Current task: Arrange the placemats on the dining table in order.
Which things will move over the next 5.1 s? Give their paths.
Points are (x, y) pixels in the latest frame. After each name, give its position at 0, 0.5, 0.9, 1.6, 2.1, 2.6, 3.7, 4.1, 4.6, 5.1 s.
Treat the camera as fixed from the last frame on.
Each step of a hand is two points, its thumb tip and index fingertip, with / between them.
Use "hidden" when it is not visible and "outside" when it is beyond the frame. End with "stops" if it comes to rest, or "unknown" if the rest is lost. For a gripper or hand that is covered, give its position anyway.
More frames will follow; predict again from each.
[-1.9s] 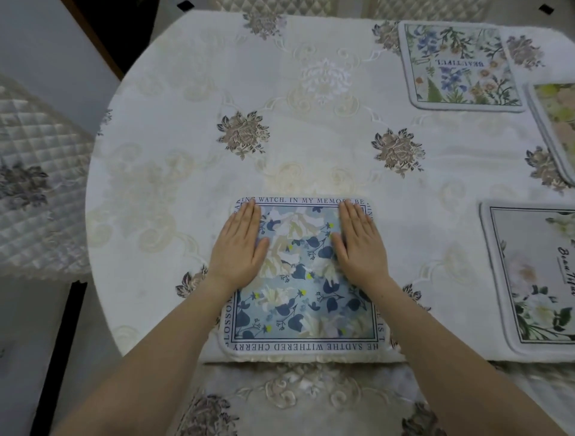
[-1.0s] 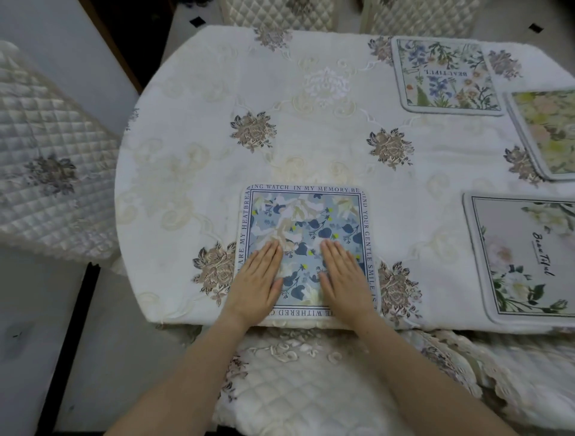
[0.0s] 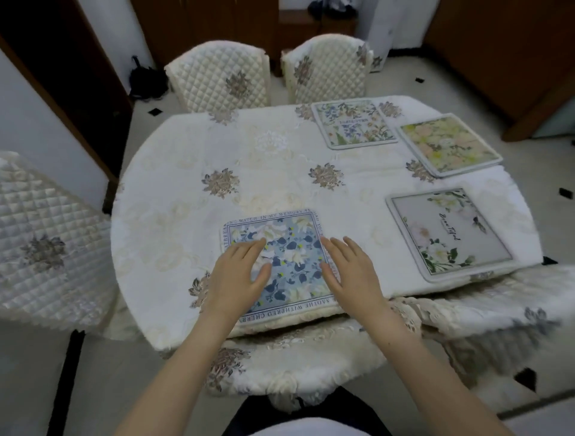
left hand: (269, 261)/(265, 240) (322, 332)/(321, 305) (420, 312)/(404, 289) (514, 286)/(497, 268) (574, 268)/(555, 253) outside outside/(562, 146) (574, 128)/(546, 131) (530, 111)/(508, 117) (490, 119)/(472, 126)
right hand: (324, 262)/(323, 240) (377, 335)/(377, 306) (474, 319)/(461, 291) (568, 312)/(555, 295) outside outside outside outside/(561, 111) (524, 94)/(501, 99) (469, 103)/(456, 106)

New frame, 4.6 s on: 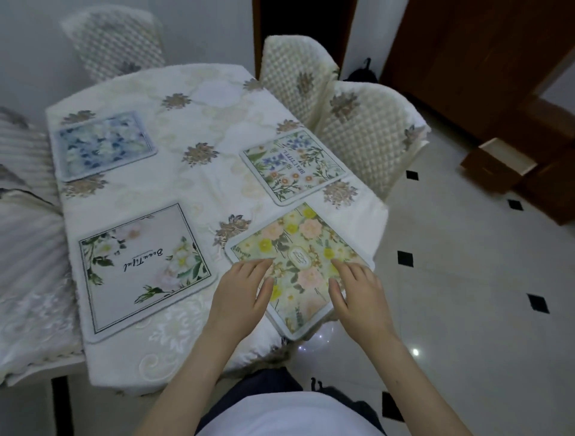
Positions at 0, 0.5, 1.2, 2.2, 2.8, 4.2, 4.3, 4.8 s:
yellow-green floral placemat: (299, 262) (299, 262) (301, 259) (323, 242) (427, 219) (475, 88) (466, 81) (428, 47)
left hand: (271, 276)/(272, 262) (277, 250)/(271, 241) (276, 282)/(254, 271) (283, 257)/(279, 233) (386, 215)/(388, 192) (453, 80)/(453, 67) (446, 75)/(445, 63) (418, 44)/(414, 34)
right hand: (333, 278)/(332, 263) (328, 237)/(322, 226) (338, 239)/(326, 229) (372, 241)/(365, 218) (486, 234)/(490, 210) (515, 88)/(517, 75) (504, 78)/(504, 65) (456, 40)/(453, 29)

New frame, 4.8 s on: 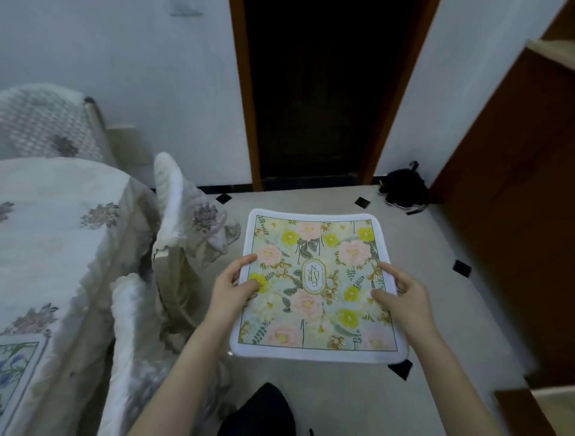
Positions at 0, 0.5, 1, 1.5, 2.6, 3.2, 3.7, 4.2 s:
yellow-green floral placemat: (313, 279) (282, 172) (258, 124) (214, 109) (67, 117) (22, 140) (9, 158) (6, 173)
left hand: (258, 284)/(258, 258) (243, 172)/(240, 155) (232, 122)/(226, 110) (197, 108)/(185, 99) (61, 120)/(43, 116) (29, 141)/(8, 144) (29, 153)/(14, 160) (34, 161)/(23, 168)
right hand: (373, 293)/(376, 264) (323, 166)/(323, 148) (289, 111)/(285, 99) (238, 90)/(229, 81) (75, 92)/(58, 89) (16, 115)/outside outside outside

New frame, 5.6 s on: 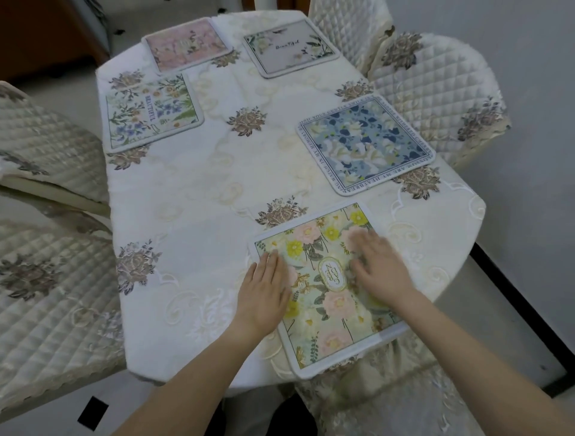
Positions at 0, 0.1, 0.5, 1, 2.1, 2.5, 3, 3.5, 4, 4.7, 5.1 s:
left hand: (292, 284)/(279, 253) (293, 269)/(283, 239) (295, 252)/(285, 227) (278, 253)/(264, 231) (291, 337)/(280, 305) (270, 332)/(270, 301) outside outside outside outside outside
right hand: (355, 255)/(355, 230) (315, 252)/(313, 223) (288, 243)/(287, 222) (339, 226)/(339, 204) (369, 293)/(368, 263) (329, 295)/(323, 271) outside/(41, 422) outside outside outside outside

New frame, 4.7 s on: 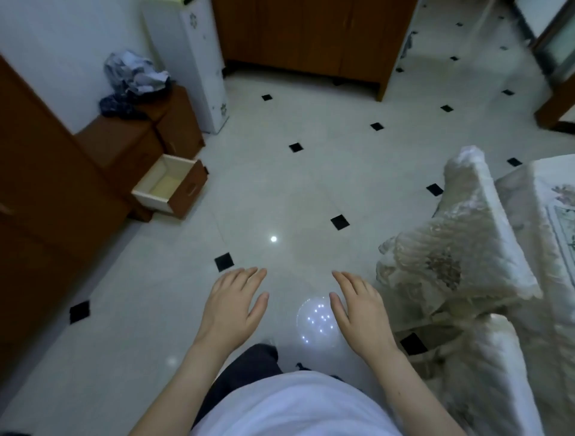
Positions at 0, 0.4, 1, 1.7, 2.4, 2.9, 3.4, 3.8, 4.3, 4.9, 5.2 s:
left hand: (263, 292)/(262, 275) (303, 166)/(306, 161) (384, 76)/(384, 78) (454, 20)/(460, 27) (568, 45)/(572, 54) outside outside outside outside outside outside
right hand: (334, 293)/(334, 275) (351, 186)/(358, 182) (414, 90)/(418, 93) (466, 46)/(477, 50) outside outside outside outside outside outside outside

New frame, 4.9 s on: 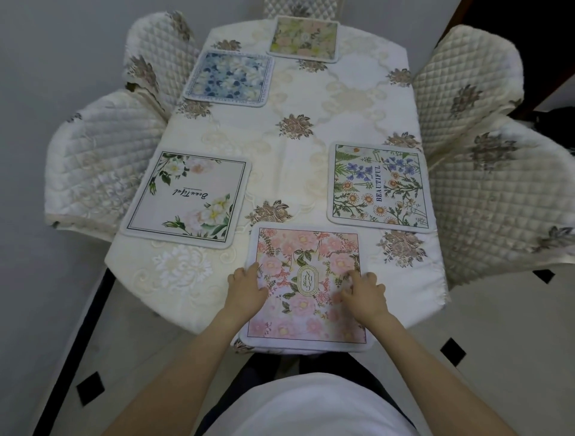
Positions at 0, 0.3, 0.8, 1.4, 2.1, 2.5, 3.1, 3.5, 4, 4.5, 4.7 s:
pink floral placemat: (306, 283) (307, 283) (311, 292) (410, 308) outside outside outside outside outside outside outside
left hand: (263, 288)/(255, 264) (261, 289)/(257, 263) (260, 299)/(268, 269) (355, 279)/(375, 252) outside outside outside outside outside outside outside
right hand: (347, 290)/(348, 275) (351, 294)/(352, 273) (355, 318)/(358, 282) (475, 371)/(504, 340) outside outside outside outside outside outside outside

